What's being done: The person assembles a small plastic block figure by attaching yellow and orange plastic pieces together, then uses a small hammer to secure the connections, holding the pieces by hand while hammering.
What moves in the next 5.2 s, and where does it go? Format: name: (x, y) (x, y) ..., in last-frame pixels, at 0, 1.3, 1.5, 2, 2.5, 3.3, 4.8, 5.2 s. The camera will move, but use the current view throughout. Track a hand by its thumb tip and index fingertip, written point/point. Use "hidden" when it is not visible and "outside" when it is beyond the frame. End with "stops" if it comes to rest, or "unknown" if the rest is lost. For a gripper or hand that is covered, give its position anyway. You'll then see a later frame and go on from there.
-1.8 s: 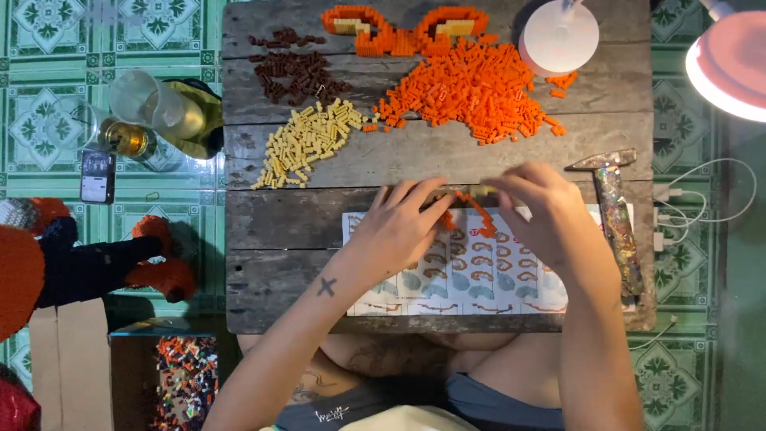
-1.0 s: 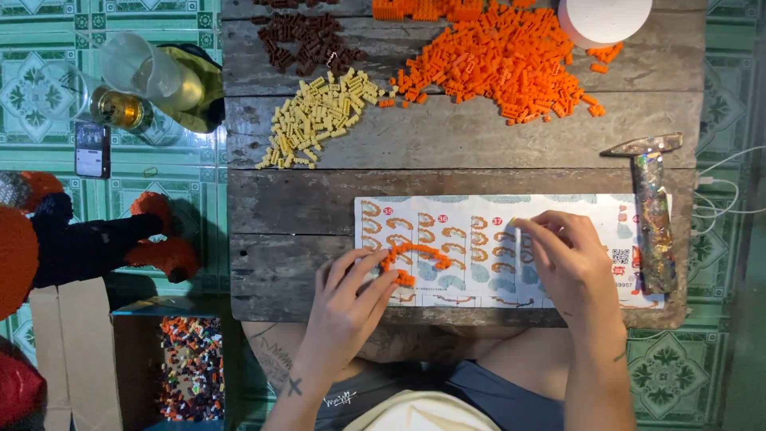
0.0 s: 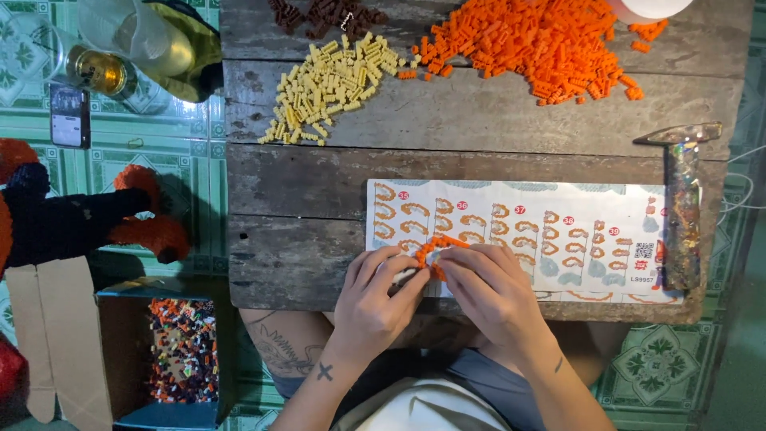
orange block figure with two ears: hidden hidden hidden hidden hidden hidden outside (432, 61)
curved orange block piece: (437, 248) (437, 249) (444, 250) (455, 246) (452, 245) (456, 246) (497, 250) (500, 248)
pale yellow block strip: hidden (453, 258) (453, 259) (459, 257) (457, 256) (460, 256) (508, 260) (512, 260)
left hand: (419, 280)/(425, 269) (421, 282)/(425, 269) (421, 280)/(427, 270) (455, 282)/(468, 260) (459, 289)/(468, 267) (459, 290)/(471, 267) outside unknown
right hand: (445, 271)/(445, 264) (492, 264)/(465, 252) (490, 272)/(486, 259) (484, 269)/(483, 266) (483, 268)/(481, 264) (480, 271)/(483, 271) (537, 275)/(538, 268) (542, 276)/(544, 269)

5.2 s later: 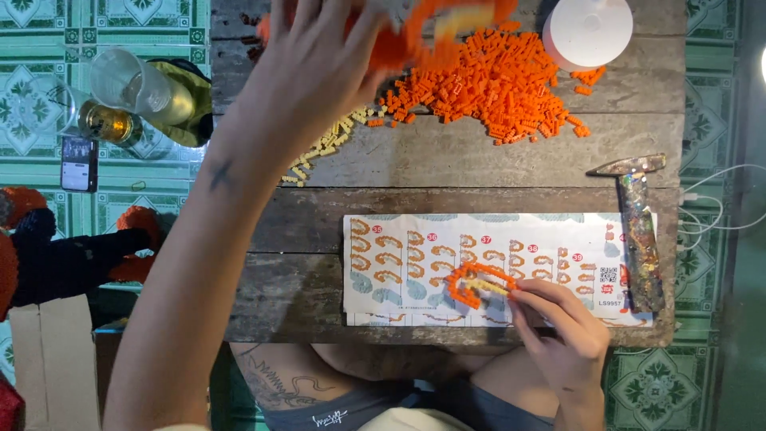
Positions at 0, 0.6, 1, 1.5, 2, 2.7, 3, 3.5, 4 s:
small hammer with speckled handle: (639, 226) (639, 226) (639, 226) (639, 226) (642, 227) (540, 282) (477, 293) (490, 296) (503, 302)
orange block figure with two ears: (401, 108) (367, 256) stops
curved orange block piece: (474, 275) (483, 272) (412, 250) stops
pale yellow block strip: (486, 286) (494, 285) (420, 260) stops
right hand: (514, 302)/(516, 295) (522, 294)/(527, 287) (454, 264)/(450, 259) (444, 267)/(443, 253) (621, 260)/(664, 228) (555, 331)/(557, 286) (495, 344)/(491, 305) (502, 345)/(507, 307) (499, 348)/(517, 313)

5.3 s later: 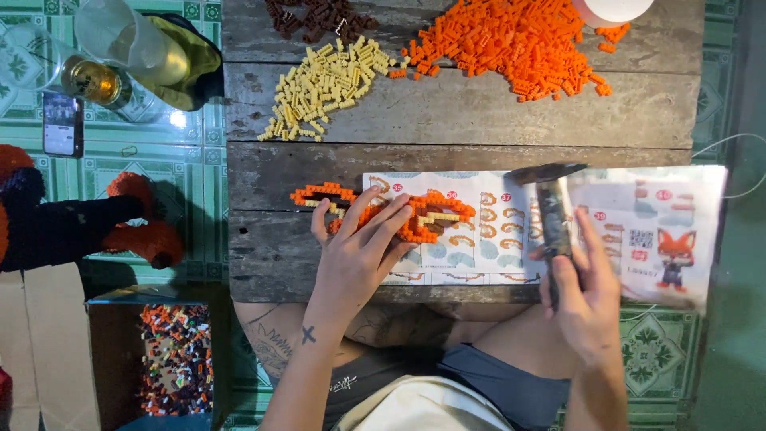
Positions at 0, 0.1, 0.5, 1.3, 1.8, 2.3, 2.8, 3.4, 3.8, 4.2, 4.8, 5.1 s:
small hammer with speckled handle: (555, 225) (575, 217) (637, 198) (623, 205) (615, 224) (582, 228) (580, 230) (556, 224) (536, 230) (550, 244) (528, 248) (529, 251)
orange block figure with two ears: (383, 212) (382, 211) (383, 212) (451, 205) (461, 195) (473, 191) stops
curved orange block piece: (434, 205) (435, 204) (433, 205) (506, 201) (509, 194) (514, 193) (512, 192) (503, 197) (497, 205) (504, 197) (518, 189) (520, 189)
pale yellow block strip: (439, 217) (438, 216) (437, 217) (509, 212) (509, 208) (531, 207) (530, 205) hidden hidden hidden (541, 204) (537, 204)
printed instruction sheet: (522, 229) (522, 229) (522, 229) (486, 236) (468, 232) stops
left hand: (409, 240)/(406, 209) (407, 241)/(405, 210) (401, 245)/(404, 211) (463, 233)/(480, 199) (469, 235)/(482, 184) (484, 228)/(500, 180) (482, 230)/(500, 178) (498, 213)/(498, 177) (495, 217)/(492, 181) (481, 216)/(493, 182) (495, 221)/(491, 181) (474, 210)/(495, 179)
right hand: (560, 260)/(583, 211) (577, 254)/(602, 203) (632, 232)/(668, 188) (606, 243)/(632, 199) (590, 269)/(624, 231) (571, 284)/(592, 241) (570, 284)/(594, 247) (548, 280)/(566, 243) (535, 283)/(548, 248) (543, 288)/(564, 255) (532, 292)/(541, 259) (533, 296)/(543, 265)

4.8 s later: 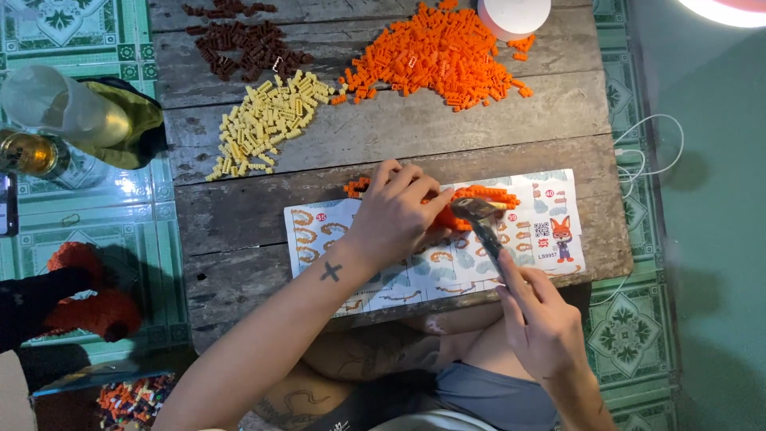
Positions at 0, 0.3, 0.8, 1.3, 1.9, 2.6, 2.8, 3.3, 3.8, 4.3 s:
small hammer with speckled handle: (492, 247) (492, 249) (494, 258) (518, 259) (511, 249) (519, 240) (540, 240) (528, 241) (548, 243) (543, 241)
pale yellow block strip: (496, 205) (492, 205) (486, 206) (485, 206) (480, 206) (472, 209) (484, 208) (478, 206) (487, 207) (484, 207)
left hand: (458, 228)/(447, 191) (436, 223)/(450, 189) (445, 230)/(449, 188) stops
right hand: (506, 291)/(507, 256) (508, 294)/(509, 261) (506, 305)/(512, 272) (527, 307)/(533, 270) (527, 297)/(528, 259) (533, 291)/(537, 252) (540, 288)/(553, 254) (542, 289)/(549, 255) (548, 288)/(562, 256) (543, 283)/(559, 252)

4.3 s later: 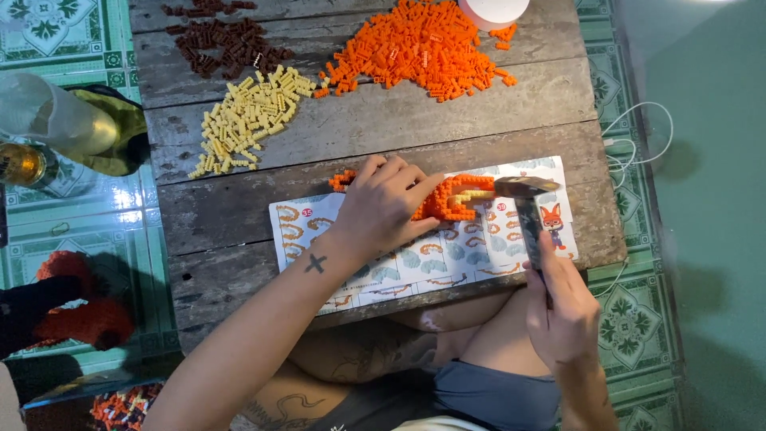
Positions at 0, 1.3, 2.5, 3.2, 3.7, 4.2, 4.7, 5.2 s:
small hammer with speckled handle: (530, 227) (536, 226) (541, 179) (547, 187) stops
orange block figure with two ears: (420, 194) (420, 194) (423, 189) (424, 199) (437, 219) (447, 245) (442, 238) (452, 194)
curved orange block piece: (458, 183) (462, 184) (477, 183) (464, 182) (482, 187) (502, 239) (493, 234) (496, 193)
pale yellow block strip: (472, 196) (473, 196) (477, 195) (472, 198) (482, 205) (487, 206) (490, 206) (493, 207)
left hand: (439, 226)/(438, 178) (440, 226)/(460, 175) (443, 228)/(460, 185) (437, 240)/(435, 178) (416, 258)/(419, 221) (411, 257)/(429, 249) (421, 257)/(433, 249) (377, 281)/(369, 259)
right hand: (533, 270)/(547, 238) (543, 271)/(557, 235) (540, 219)/(538, 180) (482, 206)/(481, 185) (489, 210)/(489, 194) (503, 261)/(512, 260) (492, 245)/(507, 242) (506, 211)/(513, 191)

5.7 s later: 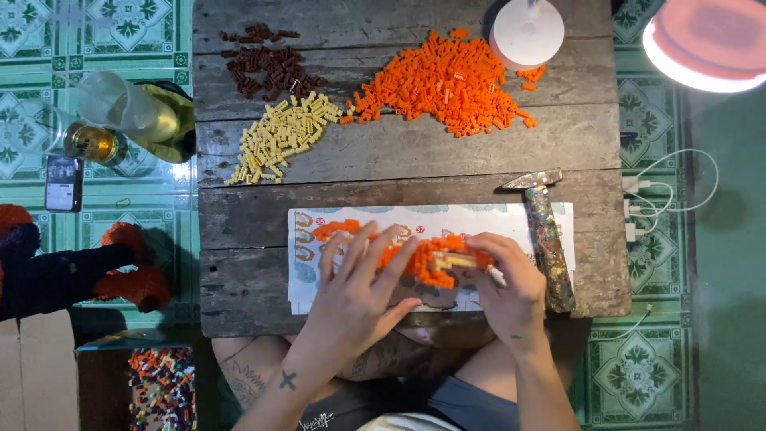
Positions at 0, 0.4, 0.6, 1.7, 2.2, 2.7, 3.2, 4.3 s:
orange block figure with two ears: (405, 253) (389, 166) (366, 15) (364, 31) (364, 31) (364, 31) (364, 31) hidden
curved orange block piece: (446, 250) (441, 157) (420, 9) hidden (407, 9) (407, 9) hidden hidden
pale yellow block strip: (454, 260) (441, 178) (423, 29) hidden (420, 11) (420, 11) hidden hidden
printed instruction sheet: (431, 259) (431, 259) (431, 259) (432, 260) (444, 259) stops
left hand: (415, 299)/(411, 244) (407, 201)/(436, 144) (399, 63)/(395, 4) (332, 266)/(338, 231) (374, 283)/(377, 244) (366, 182)/(368, 169) (391, 106)/(394, 108) (355, 265)/(362, 252)
right hand: (475, 264)/(471, 244) (524, 243)/(545, 217) (525, 252)/(541, 214) (533, 249)/(543, 218) (548, 247)/(557, 212) (429, 148)/(430, 135) (426, 118)/(432, 117) (448, 285)/(448, 274)

